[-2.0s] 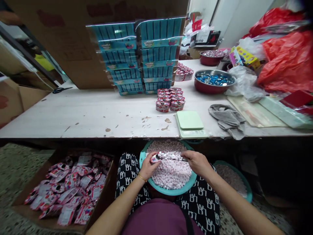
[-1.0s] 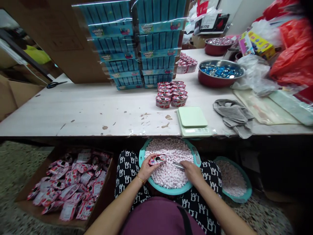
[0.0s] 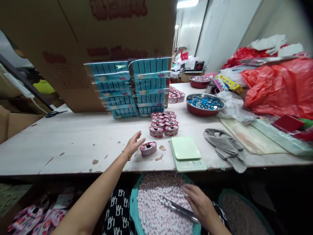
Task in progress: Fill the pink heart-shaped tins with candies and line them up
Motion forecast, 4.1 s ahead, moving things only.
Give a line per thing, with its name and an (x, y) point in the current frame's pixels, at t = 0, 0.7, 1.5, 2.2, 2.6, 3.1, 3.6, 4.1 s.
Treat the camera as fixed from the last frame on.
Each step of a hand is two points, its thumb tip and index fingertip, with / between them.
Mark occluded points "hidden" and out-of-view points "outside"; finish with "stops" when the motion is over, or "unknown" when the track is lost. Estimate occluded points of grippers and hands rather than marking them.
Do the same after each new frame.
bunch of pink tins: (164, 124) (163, 124) (192, 123) (205, 125) stops
pink heart-shaped tin: hidden hidden hidden hidden (174, 110) (206, 145) (222, 142) (217, 136)
gray cloth: (226, 147) (226, 147) (226, 147) (226, 147) (226, 147) (228, 152) (261, 137) (261, 137)
left hand: (147, 141)/(142, 131) (163, 121)/(161, 115) (196, 118)/(193, 114) (177, 111)/(172, 109) (176, 113)/(169, 108) (215, 146)/(207, 137) (220, 143)/(220, 132) (204, 136)/(203, 135)
right hand: (188, 196)/(182, 188) (162, 120)/(162, 114) (195, 118)/(193, 113) (179, 109)/(183, 110) (180, 111)/(176, 104) (231, 146)/(225, 139) (240, 141)/(239, 132) (223, 144)/(219, 142)

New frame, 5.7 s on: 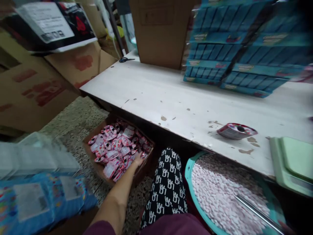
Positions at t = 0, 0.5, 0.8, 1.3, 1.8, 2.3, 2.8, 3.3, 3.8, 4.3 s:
long metal scoop: hidden (267, 223) (239, 198) (241, 196) (255, 199) (254, 204) (239, 199) (249, 200) (264, 206) (238, 202)
pink heart-shaped tin: hidden hidden (217, 190) (212, 181) (220, 186) (222, 185) (221, 182) (218, 180) (224, 184) (224, 184)

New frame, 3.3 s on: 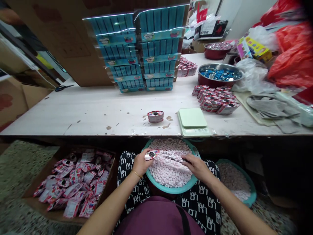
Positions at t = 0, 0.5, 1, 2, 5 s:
long metal scoop: (172, 157) (169, 155) (175, 163) (177, 163) (194, 164)
pink heart-shaped tin: (151, 155) (159, 156) (159, 156) (156, 124) (157, 117)
left hand: (154, 159)/(153, 152) (160, 161)/(161, 152) (163, 160)/(160, 153) (159, 127)/(156, 117) (81, 192)/(75, 190)
right hand: (183, 162)/(180, 159) (180, 158)/(178, 159) (179, 166)/(176, 163) (185, 167)/(183, 165) (207, 170)/(198, 163)

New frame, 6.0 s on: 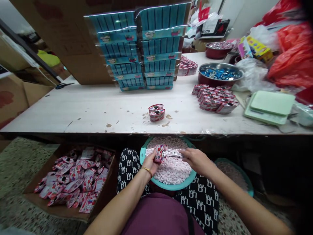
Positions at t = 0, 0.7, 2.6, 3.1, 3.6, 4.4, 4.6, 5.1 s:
long metal scoop: (174, 153) (177, 160) hidden (182, 165) (174, 160) (171, 156) (168, 155) (167, 155)
pink heart-shaped tin: (159, 154) (154, 154) (159, 119) stops
pink heart-shaped tin: hidden hidden hidden hidden (148, 161) (157, 156) stops
left hand: (156, 150)/(158, 151) (151, 150)/(152, 149) (97, 177)/(93, 172) unknown

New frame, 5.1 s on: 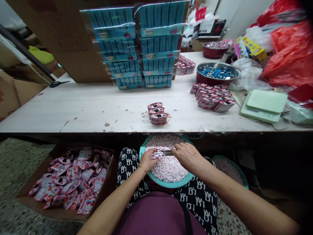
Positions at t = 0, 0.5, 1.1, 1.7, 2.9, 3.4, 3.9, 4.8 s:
long metal scoop: (167, 153) (179, 160) (172, 154) (168, 154) hidden hidden hidden (169, 151)
pink heart-shaped tin: (156, 154) (155, 154) (151, 154) (156, 156) (159, 119) stops
pink heart-shaped tin: hidden hidden hidden hidden hidden (102, 178) (112, 167) (157, 154)
left hand: (157, 160)/(159, 150) (160, 159)/(156, 151) (155, 158)/(154, 149) (158, 161)/(160, 151) (100, 172)/(97, 170) (107, 182)/(105, 177) (105, 170)/(108, 164) (155, 155)/(156, 151)
right hand: (176, 154)/(174, 155) (185, 163)/(181, 161) (182, 159)/(178, 154) (181, 156)/(178, 157) unknown

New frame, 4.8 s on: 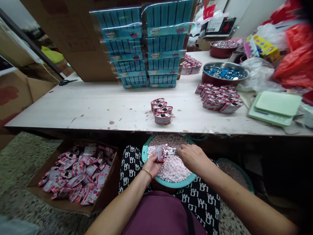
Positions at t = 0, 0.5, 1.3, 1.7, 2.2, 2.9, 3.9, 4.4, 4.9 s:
long metal scoop: (171, 151) (178, 163) (171, 151) (169, 151) (175, 149) (176, 145) hidden hidden (181, 164)
pink heart-shaped tin: (159, 153) (155, 153) (157, 153) (159, 152) (157, 152) (154, 149) (162, 124) stops
pink heart-shaped tin: hidden hidden hidden hidden hidden hidden hidden (79, 194) (106, 169)
left hand: (158, 154)/(158, 151) (154, 154)/(153, 150) (156, 154)/(156, 150) (155, 154)/(156, 152) (153, 153)/(154, 151) (150, 149)/(151, 148) (107, 152)/(106, 149) (89, 199)/(85, 193) (107, 175)/(104, 166)
right hand: (182, 154)/(180, 156) (185, 165)/(180, 162) (181, 157)/(179, 154) (180, 153)/(177, 154) (186, 153)/(181, 149) (185, 151)/(181, 145) unknown

